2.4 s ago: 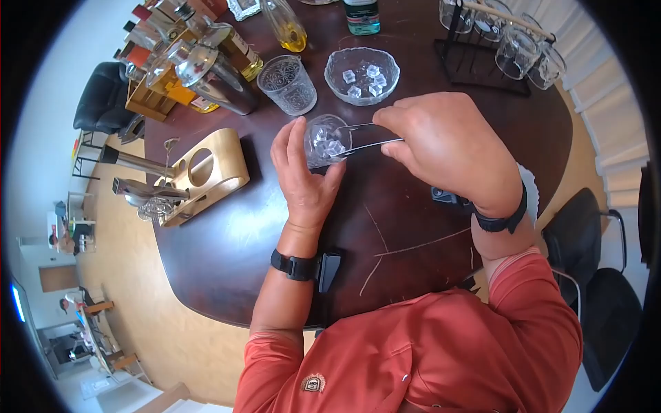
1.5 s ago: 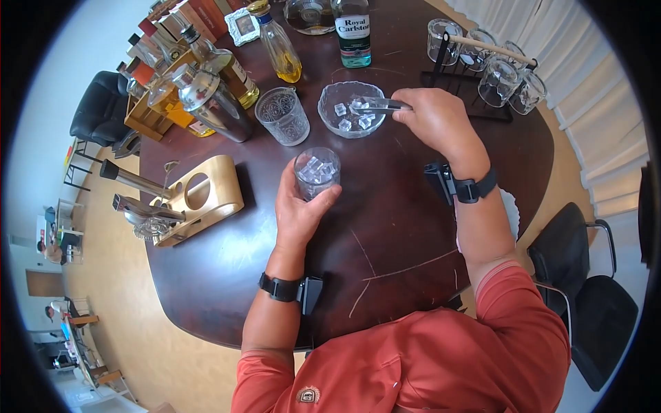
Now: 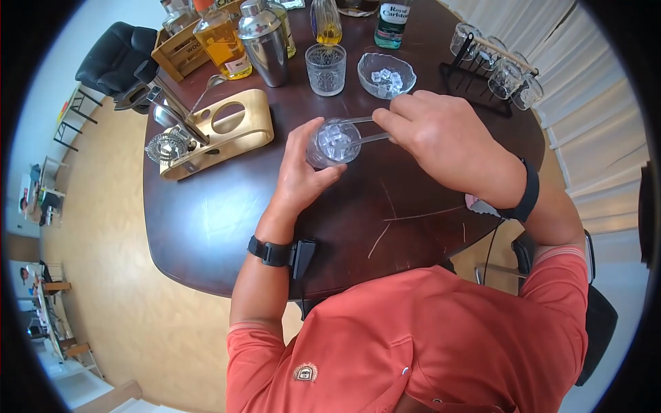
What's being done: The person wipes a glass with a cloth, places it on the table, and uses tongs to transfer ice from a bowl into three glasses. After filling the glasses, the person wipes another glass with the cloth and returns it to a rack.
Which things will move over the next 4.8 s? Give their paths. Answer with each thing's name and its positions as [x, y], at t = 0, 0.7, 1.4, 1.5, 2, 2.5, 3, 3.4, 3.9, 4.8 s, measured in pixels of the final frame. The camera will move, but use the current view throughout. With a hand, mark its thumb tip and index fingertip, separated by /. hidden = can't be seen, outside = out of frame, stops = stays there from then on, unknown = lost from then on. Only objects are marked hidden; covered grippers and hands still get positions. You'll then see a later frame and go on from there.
metal ice tongs: [366, 129] [349, 127] [363, 133] [370, 116] [414, 69] [371, 132] [365, 130] [362, 133] [378, 102] [384, 122]
clear ice cube: hidden hidden [346, 140] [347, 123] [397, 75] hidden hidden hidden hidden hidden
clear ice cube: hidden hidden hidden hidden hidden hidden hidden [339, 142] [349, 107] hidden
left hand: [341, 168]/[318, 122] [337, 171]/[314, 130] [338, 171]/[316, 130] [337, 171]/[313, 132] [338, 171]/[313, 135] [343, 172]/[321, 134] [340, 172]/[318, 131] [339, 170]/[318, 128] [340, 168]/[315, 133] [336, 167]/[311, 124]
right hand: [402, 135]/[396, 125] [383, 140]/[380, 128] [393, 134]/[393, 129] [409, 117]/[406, 111] [430, 74]/[429, 69] [402, 135]/[399, 129] [395, 134]/[391, 128] [387, 134]/[385, 130] [408, 109]/[404, 98] [415, 127]/[408, 110]

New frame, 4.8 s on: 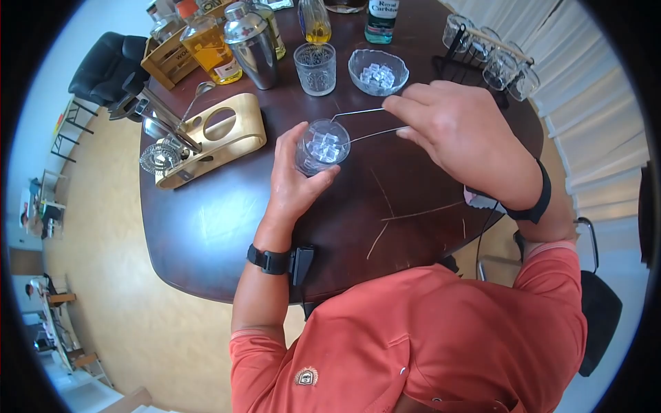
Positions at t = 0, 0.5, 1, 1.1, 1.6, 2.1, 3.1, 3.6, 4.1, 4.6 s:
clear drinking glass: [322, 147] [329, 157] [321, 146] [320, 146] [322, 147] [331, 152] [332, 157] [326, 149] stops
metal ice tongs: [374, 122] [374, 111] [374, 101] [397, 61] [403, 61] [368, 140] [371, 136] [372, 134] [401, 66] [402, 53]
clear ice cube: hidden [345, 155] [341, 111] [365, 69] hidden hidden hidden hidden hidden hidden
clear ice cube: hidden hidden hidden hidden hidden hidden hidden [346, 143] [378, 74] hidden
left hand: [330, 169]/[302, 126] [337, 178]/[320, 133] [332, 169]/[304, 132] [330, 169]/[303, 132] [335, 171]/[307, 135] [336, 176]/[314, 131] [338, 180]/[322, 134] [335, 171]/[308, 132] stops
right hand: [407, 126]/[399, 108] [373, 148]/[372, 140] [417, 101]/[408, 91] [428, 67]/[420, 61] [421, 71]/[418, 55] [401, 143]/[389, 125] [384, 152]/[384, 147] [408, 133]/[404, 127] [424, 70]/[419, 58] [427, 61]/[421, 47]

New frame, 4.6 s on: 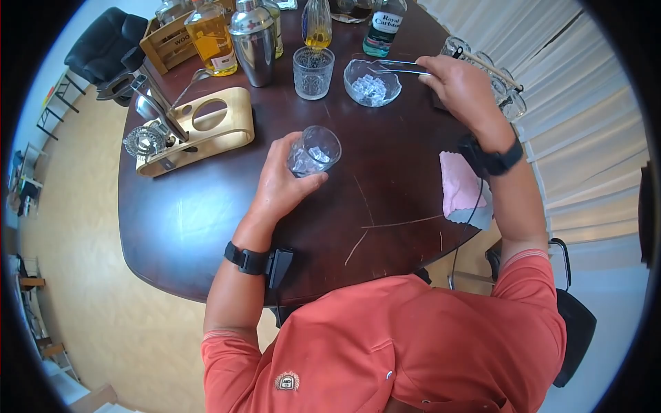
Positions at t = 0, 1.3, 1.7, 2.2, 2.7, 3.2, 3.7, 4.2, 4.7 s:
clear drinking glass: [314, 151] [310, 147] [308, 148] [305, 145] [312, 151] [310, 149] [306, 147] [283, 139] [313, 151]
metal ice tongs: [402, 67] [391, 72] [383, 74] [364, 116] [329, 145] [348, 142] [404, 80] [394, 76] [357, 136]
clear ice cube: hidden hidden hidden hidden hidden [330, 147] [386, 81] hidden hidden
left hand: [321, 177]/[300, 137] [318, 171]/[292, 129] [317, 173]/[291, 129] [316, 169]/[288, 129] [321, 174]/[298, 130] [326, 171]/[300, 131] [324, 169]/[293, 128] [309, 158]/[282, 122] [321, 172]/[296, 126]
right hand: [424, 78]/[421, 64] [420, 86]/[417, 75] [395, 78]/[396, 72] [402, 121]/[397, 103] [363, 139]/[354, 128] [380, 143]/[375, 136] [418, 83]/[418, 73] [418, 89]/[416, 71] [390, 142]/[380, 124]

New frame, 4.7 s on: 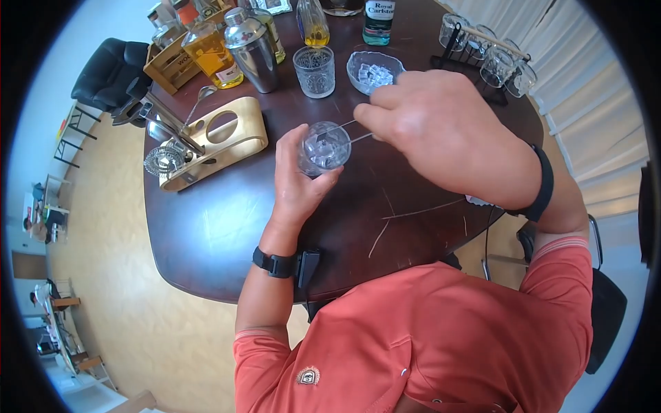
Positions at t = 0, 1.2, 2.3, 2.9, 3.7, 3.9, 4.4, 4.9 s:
metal ice tongs: [354, 131] hidden hidden hidden hidden hidden [400, 55] [376, 78]
clear ice cube: hidden hidden hidden hidden hidden [339, 150] [385, 62] hidden
left hand: [334, 168]/[303, 127] [335, 171]/[306, 131] [339, 173]/[312, 136] [337, 174]/[310, 134] [338, 177]/[318, 136] [343, 176]/[316, 138] [335, 169]/[305, 137] [332, 170]/[300, 130]
right hand: [388, 132]/[375, 115] [365, 147]/[360, 132] [376, 139]/[371, 131] [371, 146]/[368, 137] [371, 151]/[370, 144] [377, 145]/[373, 139] [418, 47]/[418, 46] [407, 82]/[403, 66]

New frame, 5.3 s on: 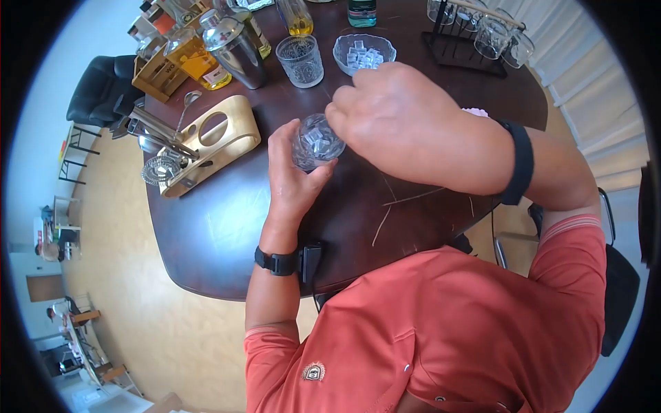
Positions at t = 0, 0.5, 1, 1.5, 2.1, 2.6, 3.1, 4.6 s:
clear drinking glass: [317, 142] [320, 143] [320, 148] [313, 140] [303, 138] [307, 142] [307, 140] [311, 146]
metal ice tongs: hidden hidden hidden [373, 43] [360, 50] [362, 45] [365, 40] hidden
right hand: [360, 128]/[352, 116] [364, 126]/[364, 119] [361, 137]/[359, 130] [401, 39]/[390, 27] [397, 55]/[396, 40] [359, 135]/[357, 129] [403, 39]/[396, 29] [357, 148]/[357, 139]

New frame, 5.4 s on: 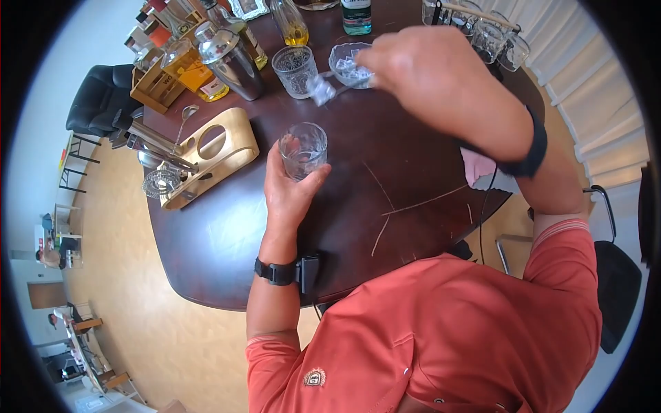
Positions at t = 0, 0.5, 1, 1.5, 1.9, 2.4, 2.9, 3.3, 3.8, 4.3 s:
clear drinking glass: [304, 151] [302, 151] [320, 158] [311, 155] [307, 153] [312, 155] [309, 159] [306, 153] [311, 155] [318, 159]
metal ice tongs: [343, 83] [376, 48] [342, 149] [333, 150] [389, 49] [353, 124] [369, 70] [378, 41] [387, 37] [368, 65]
clear ice cube: [322, 92] [359, 56] hidden hidden hidden hidden hidden hidden hidden hidden
clear ice cube: hidden hidden hidden [317, 160] [372, 55] hidden hidden hidden hidden hidden
clear ice cube: hidden hidden hidden hidden hidden hidden [313, 163] [353, 48] hidden hidden
left hand: [326, 168]/[290, 139] [324, 168]/[289, 139] [327, 175]/[297, 135] [323, 172]/[289, 137] [321, 170]/[283, 136] [321, 171]/[288, 134] [325, 175]/[295, 135] [324, 172]/[290, 142] [327, 175]/[296, 142] [334, 179]/[299, 142]
right hand: [378, 80]/[372, 66] [398, 47]/[400, 41] [385, 150]/[372, 133] [374, 152]/[364, 139] [406, 46]/[408, 39] [395, 128]/[388, 109] [352, 159]/[352, 152] [401, 42]/[406, 38] [400, 52]/[409, 43] [389, 77]/[393, 61]

